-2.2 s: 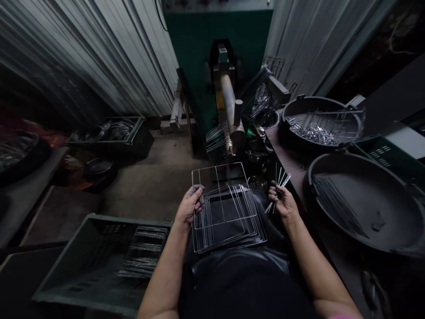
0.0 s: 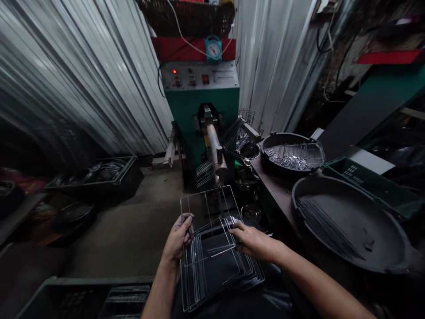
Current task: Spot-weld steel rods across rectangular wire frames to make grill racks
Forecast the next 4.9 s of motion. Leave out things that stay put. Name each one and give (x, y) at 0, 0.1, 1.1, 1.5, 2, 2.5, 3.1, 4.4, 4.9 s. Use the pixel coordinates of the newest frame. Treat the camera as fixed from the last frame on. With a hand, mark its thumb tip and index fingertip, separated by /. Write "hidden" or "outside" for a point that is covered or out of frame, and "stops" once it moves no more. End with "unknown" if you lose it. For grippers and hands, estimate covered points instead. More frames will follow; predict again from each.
wire grill rack with cross rods: (210, 222) (210, 221) (225, 214) (223, 214) (222, 212) (223, 212) (229, 230) (208, 186) (205, 178)
bunch of thin steel rods: (229, 247) (229, 246) (259, 212) (258, 223) (209, 289) (205, 296) (260, 299) (239, 181) hidden
rectangular wire frame: hidden hidden (173, 245) (171, 245) (172, 248) (175, 260) hidden hidden hidden
left hand: (192, 217)/(193, 217) (193, 216)/(193, 216) (206, 216)/(207, 215) (204, 216)/(206, 215) (204, 217)/(205, 216) (203, 217)/(205, 216) (208, 229)/(210, 227) (191, 183)/(191, 185) (190, 174)/(190, 176)
right hand: (241, 248)/(227, 232) (241, 247)/(228, 232) (251, 212)/(250, 214) (256, 212)/(252, 214) (217, 282)/(204, 272) (207, 288)/(206, 288) (255, 311)/(250, 306) (227, 177)/(228, 181) (218, 175)/(219, 176)

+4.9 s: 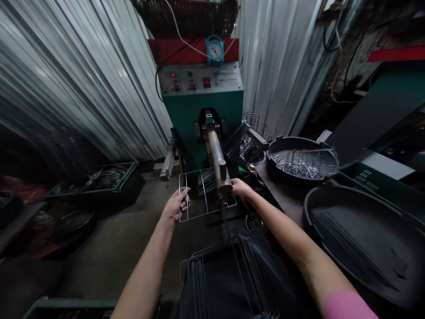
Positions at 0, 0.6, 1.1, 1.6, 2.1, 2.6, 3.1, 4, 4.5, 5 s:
wire grill rack with cross rods: (207, 191) (204, 190) (223, 184) (220, 191) hidden hidden hidden hidden hidden hidden
bunch of thin steel rods: hidden hidden hidden (254, 189) (260, 231) (281, 235) (263, 235) (223, 304) (222, 297) (223, 282)
rectangular wire frame: hidden hidden hidden hidden hidden (226, 288) (206, 289) (246, 245) (252, 242) (256, 233)
left hand: (190, 188)/(190, 190) (188, 187)/(188, 189) (206, 180)/(205, 183) (203, 187)/(202, 189) (201, 209)/(199, 208) (186, 261)/(187, 260) (168, 264)/(172, 266) (213, 223)/(215, 223) (228, 229)/(222, 222) (230, 219)/(226, 214)
right hand: (222, 188)/(222, 189) (220, 185)/(224, 188) (241, 182)/(242, 183) (242, 190)/(242, 191) (255, 222)/(255, 221) (282, 227)/(282, 224) (266, 249)/(266, 241) (235, 304)/(221, 278) (240, 296)/(226, 271) (239, 284)/(228, 261)

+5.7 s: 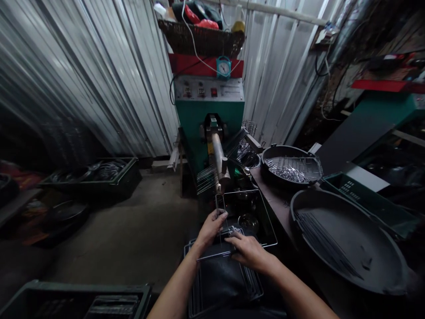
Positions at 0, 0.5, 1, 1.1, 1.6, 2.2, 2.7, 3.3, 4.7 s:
bunch of thin steel rods: (220, 254) (235, 205) (235, 189) (237, 190) (266, 217) (269, 222) (257, 215) (218, 268) (221, 253)
rectangular wire frame: (246, 219) (233, 189) (230, 177) (230, 177) (226, 180) (219, 225) (215, 227) (220, 229) (226, 221)
left hand: (228, 213)/(227, 215) (219, 185)/(215, 188) (215, 174)/(211, 176) (215, 175)/(211, 176) (214, 174)/(211, 176) (202, 215)/(199, 215) (199, 217)/(197, 218) (203, 221)/(202, 222) (209, 214)/(208, 215)
right hand: (232, 259)/(223, 239) (241, 209)/(241, 210) (235, 190)/(236, 190) (234, 189)/(235, 190) (262, 220)/(261, 220) (266, 218)/(264, 215) (255, 227)/(254, 223) (231, 276)/(220, 246) (230, 259)/(222, 239)

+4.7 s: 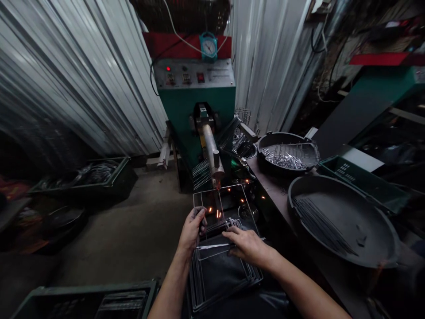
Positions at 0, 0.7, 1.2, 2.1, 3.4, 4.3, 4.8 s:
bunch of thin steel rods: (221, 247) (222, 246) (226, 198) (255, 198) (244, 221) (224, 259) (226, 252)
rectangular wire frame: (224, 215) (224, 213) (215, 182) (209, 183) (204, 232) (208, 230) (208, 227)
left hand: (205, 210)/(205, 211) (206, 211)/(206, 211) (199, 176)/(197, 178) (193, 177)/(190, 181) (185, 223)/(183, 224) (189, 222)/(188, 222) (188, 219)/(187, 220)
right hand: (230, 253)/(221, 233) (232, 251)/(222, 232) (233, 196)/(232, 195) (250, 198)/(255, 194) (244, 228)/(239, 219) (239, 260)/(224, 241) (240, 254)/(226, 238)

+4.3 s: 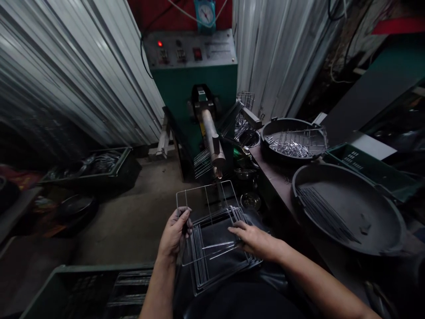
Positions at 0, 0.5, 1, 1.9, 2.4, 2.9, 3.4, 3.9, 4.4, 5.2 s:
bunch of thin steel rods: (226, 246) (228, 240) (228, 238) (234, 175) (236, 184) (238, 194) (239, 205) (236, 207) (233, 208) (255, 212)
rectangular wire frame: (210, 219) (210, 217) (210, 215) (206, 185) (200, 170) (200, 166) (213, 218) (214, 215) (209, 195) hidden
left hand: (190, 211)/(189, 211) (189, 209)/(189, 209) (191, 207)/(190, 208) (188, 178)/(187, 180) (183, 164)/(182, 167) (184, 160)/(182, 163) (191, 210)/(192, 210) (192, 206)/(192, 207) (190, 184)/(191, 186) (207, 216)/(206, 209)
right hand: (241, 247)/(226, 230) (242, 242)/(228, 226) (241, 239)/(229, 225) (228, 172)/(228, 175) (216, 167)/(218, 167) (214, 160)/(216, 163) (238, 207)/(234, 205) (237, 202)/(234, 201) (231, 186)/(229, 187) (253, 206)/(252, 204)

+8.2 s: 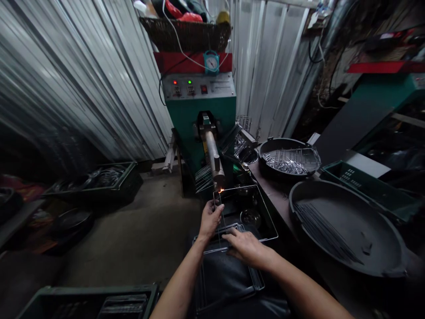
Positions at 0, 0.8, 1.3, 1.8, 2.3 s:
bunch of thin steel rods: (220, 249) (225, 246) (238, 198) (237, 181) (270, 205)
rectangular wire frame: (245, 214) (243, 213) (230, 183) (227, 174) (228, 175)
left hand: (224, 203)/(219, 203) (224, 210)/(223, 214) (216, 179)/(213, 181) (215, 171)/(211, 173) (213, 170)/(211, 172)
right hand: (231, 251)/(221, 237) (236, 253)/(228, 240) (241, 200)/(241, 200) (237, 185)/(238, 186) (262, 201)/(262, 201)

